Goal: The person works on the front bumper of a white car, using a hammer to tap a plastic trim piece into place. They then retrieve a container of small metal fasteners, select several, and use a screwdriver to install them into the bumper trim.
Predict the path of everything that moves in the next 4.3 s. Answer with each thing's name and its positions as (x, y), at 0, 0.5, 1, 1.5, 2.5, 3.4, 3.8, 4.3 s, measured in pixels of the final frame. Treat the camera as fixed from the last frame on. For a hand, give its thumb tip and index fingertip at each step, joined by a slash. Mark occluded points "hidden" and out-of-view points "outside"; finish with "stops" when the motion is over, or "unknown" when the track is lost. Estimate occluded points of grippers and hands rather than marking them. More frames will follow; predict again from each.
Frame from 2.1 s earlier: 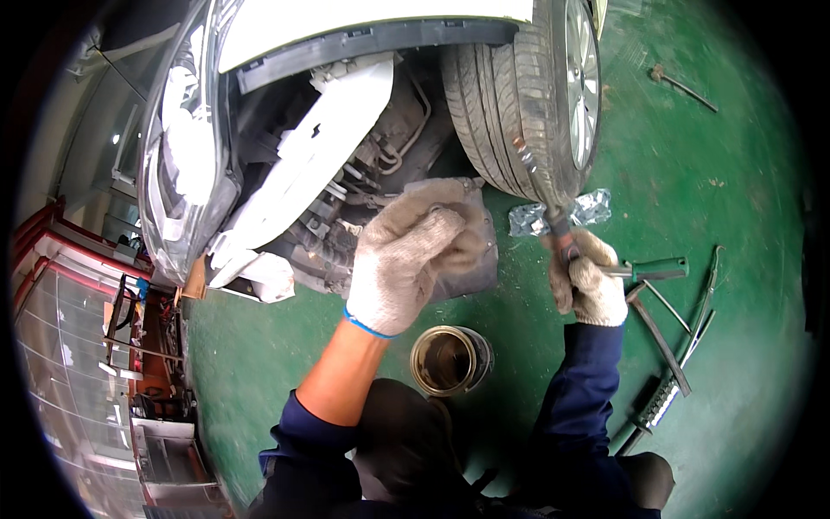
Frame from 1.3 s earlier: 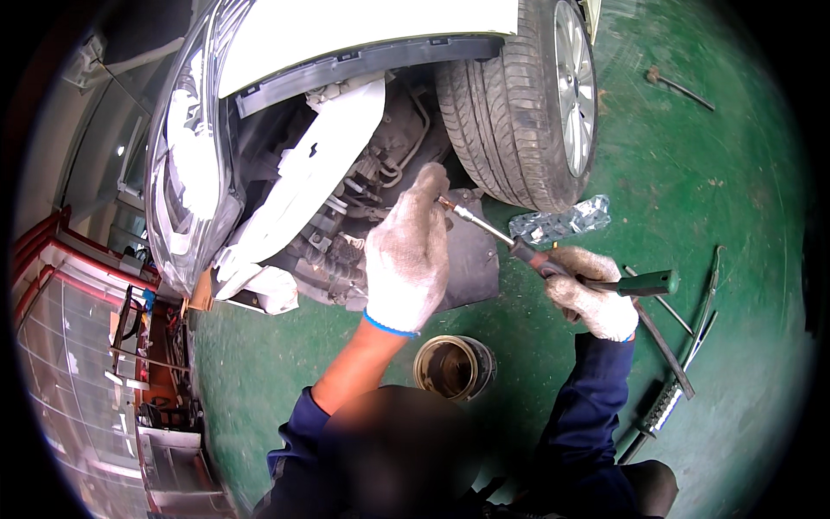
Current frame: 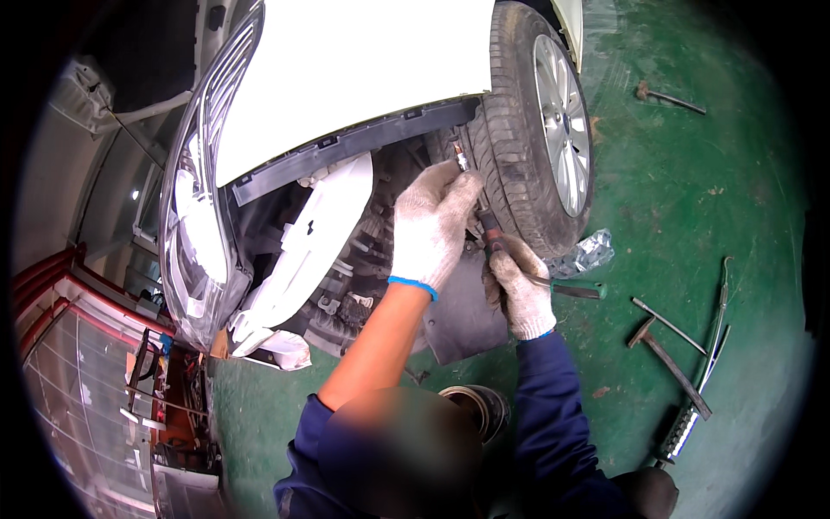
red-and-black screwdriver with green cross handle: (492, 234) (479, 228) (473, 218) (477, 237) (474, 236) (469, 235) (458, 230) (460, 240)
left hand: (474, 179)/(469, 175) (462, 173)/(458, 166) (460, 162)/(455, 160) (479, 196)/(481, 187) (473, 192)/(458, 184) (472, 189)/(452, 182) (469, 192)/(450, 185) (475, 197)/(457, 189)
right hand: (497, 254)/(490, 241) (482, 250)/(473, 239) (478, 242)/(466, 234) (481, 249)/(469, 244) (456, 248)/(473, 224) (478, 236)/(473, 220) (474, 240)/(455, 229) (476, 247)/(459, 237)

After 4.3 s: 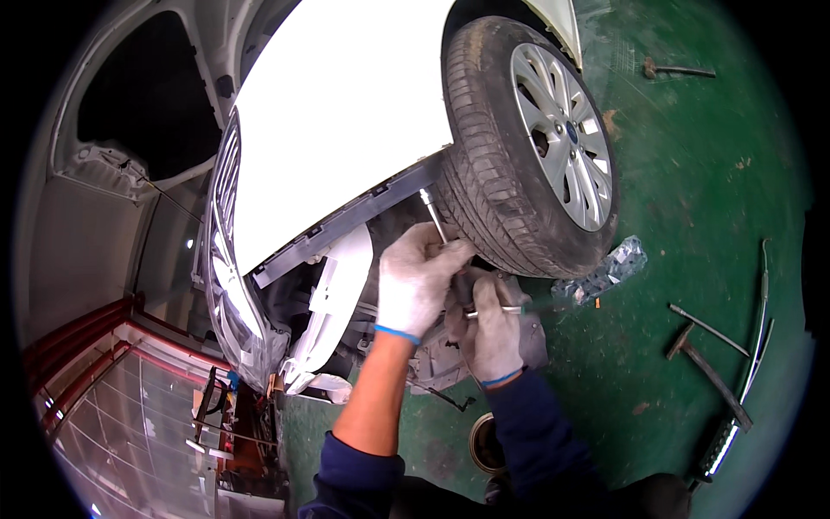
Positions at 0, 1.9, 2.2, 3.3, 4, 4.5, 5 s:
red-and-black screwdriver with green cross handle: (462, 285) (475, 280) (477, 279) (478, 281) (503, 308) (704, 209) (789, 280)
left hand: (466, 244)/(454, 237) (474, 242)/(456, 234) (472, 239)/(468, 228) (429, 200)/(438, 186) (443, 246)/(466, 243) (628, 357)/(626, 351) (674, 250)/(671, 225)
right hand: (478, 289)/(464, 280) (497, 274)/(480, 263) (502, 278)/(472, 275) (509, 282)/(487, 276) (531, 308)/(512, 294) (708, 232)/(700, 225) (788, 291)/(795, 278)

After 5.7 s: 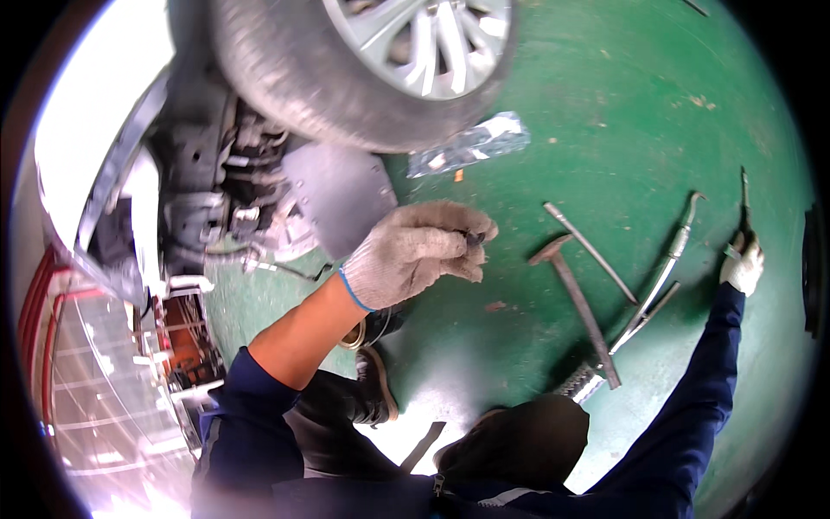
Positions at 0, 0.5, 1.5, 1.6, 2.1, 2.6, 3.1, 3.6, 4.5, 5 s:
red-and-black screwdriver with green cross handle: (746, 221) (742, 319) (743, 402) (735, 401) (728, 405) (725, 401) (726, 398) (720, 400) (403, 360) (389, 368)
left hand: (461, 239)/(483, 224) (340, 306)/(350, 296) (323, 308)/(328, 299) (323, 308)/(330, 299) (308, 296)/(315, 284) (320, 318)/(326, 308) (388, 315)/(393, 315) (400, 312)/(402, 308) (327, 339)/(333, 330) (324, 350)/(326, 338)
right hand: (741, 234)/(754, 230) (747, 311)/(742, 326) (742, 405)/(737, 418) (737, 400)/(732, 413) (728, 410)/(726, 418) (725, 409)/(724, 415) (722, 407)/(722, 412) (717, 407)/(717, 413) (400, 388)/(420, 353) (395, 390)/(398, 359)

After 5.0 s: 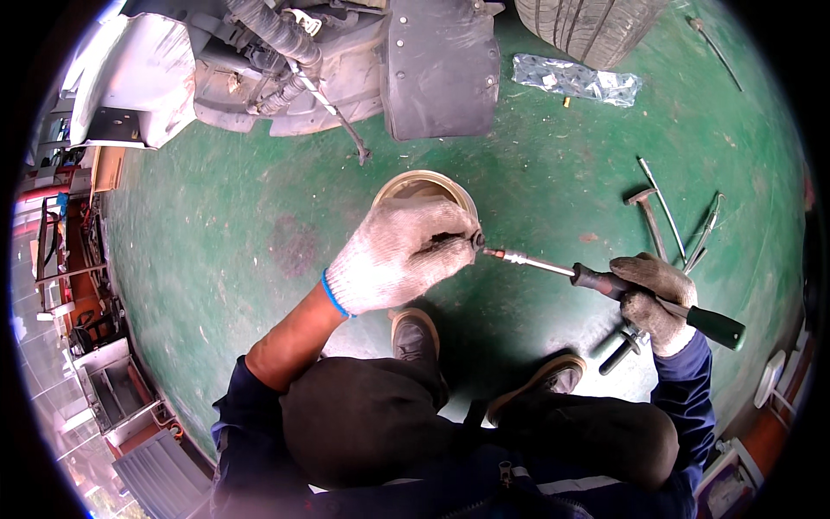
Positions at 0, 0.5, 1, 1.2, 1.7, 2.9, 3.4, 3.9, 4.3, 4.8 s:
red-and-black screwdriver with green cross handle: (597, 280) (588, 280) (584, 262) (594, 252) (695, 157) outside outside outside stops
dark screw with washer: (476, 241) (479, 252) (522, 196) (556, 158) hidden hidden hidden hidden hidden hidden
left hand: (469, 253)/(469, 232) (462, 255)/(470, 240) (510, 216)/(512, 189) (542, 170)/(547, 149) unknown
right hand: (630, 304)/(618, 266) (622, 303)/(614, 264) (617, 285)/(582, 261) (621, 277)/(588, 246) (710, 199)/(679, 150) (626, 12)/outside outside outside outside outside

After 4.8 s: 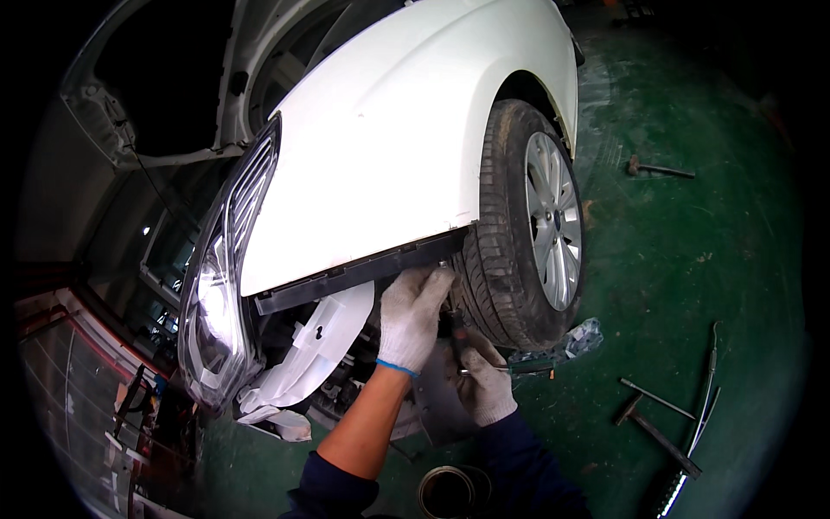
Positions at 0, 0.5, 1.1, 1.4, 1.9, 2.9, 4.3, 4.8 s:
red-and-black screwdriver with green cross handle: (459, 332) (458, 342) (464, 349) (462, 358) (464, 355) (460, 351) (457, 336) (461, 333)
left hand: (445, 276)/(445, 275) (464, 314)/(462, 303) (467, 313)/(458, 307) (467, 318)/(464, 312) (464, 319)/(464, 310) (464, 315)/(463, 311) (468, 305)/(465, 300) (470, 306)/(466, 302)
right hand: (471, 355)/(459, 330) (466, 357)/(460, 327) (469, 364)/(467, 333) (491, 346)/(454, 347) (488, 350)/(456, 342) (478, 362)/(451, 345) (462, 343)/(449, 342) (485, 337)/(457, 335)

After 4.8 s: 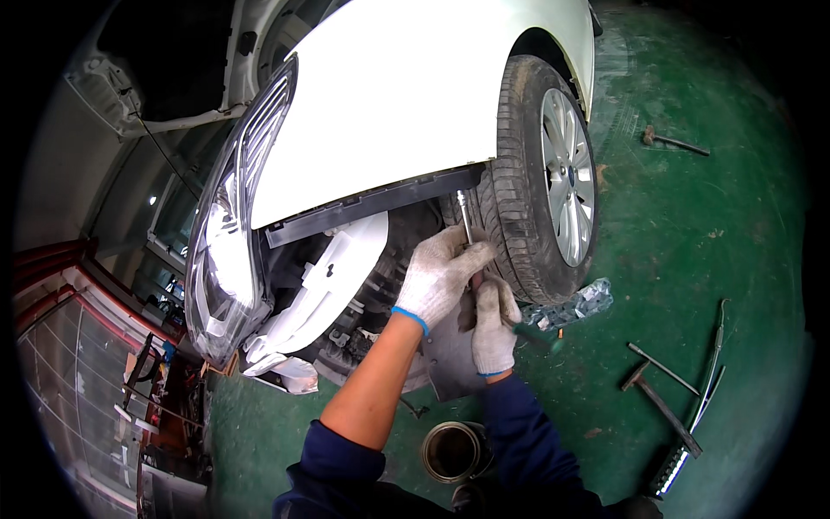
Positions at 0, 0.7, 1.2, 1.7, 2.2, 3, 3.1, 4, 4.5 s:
red-and-black screwdriver with green cross handle: (476, 278) (484, 270) (491, 277) (518, 332) (541, 381) (562, 420) stops
left hand: (486, 249)/(482, 247) (484, 255)/(479, 248) (427, 257)/(408, 228) (417, 419)/(413, 406) (424, 460)/(431, 458) (428, 465)/(436, 463) (428, 465)/(436, 463) (418, 460)/(420, 455) (478, 450)/(480, 451)
right hand: (500, 282)/(471, 282) (495, 284)/(477, 275) (519, 277)/(486, 269) (525, 330)/(519, 325) (534, 375)/(554, 370) (559, 412)/(577, 409) stops

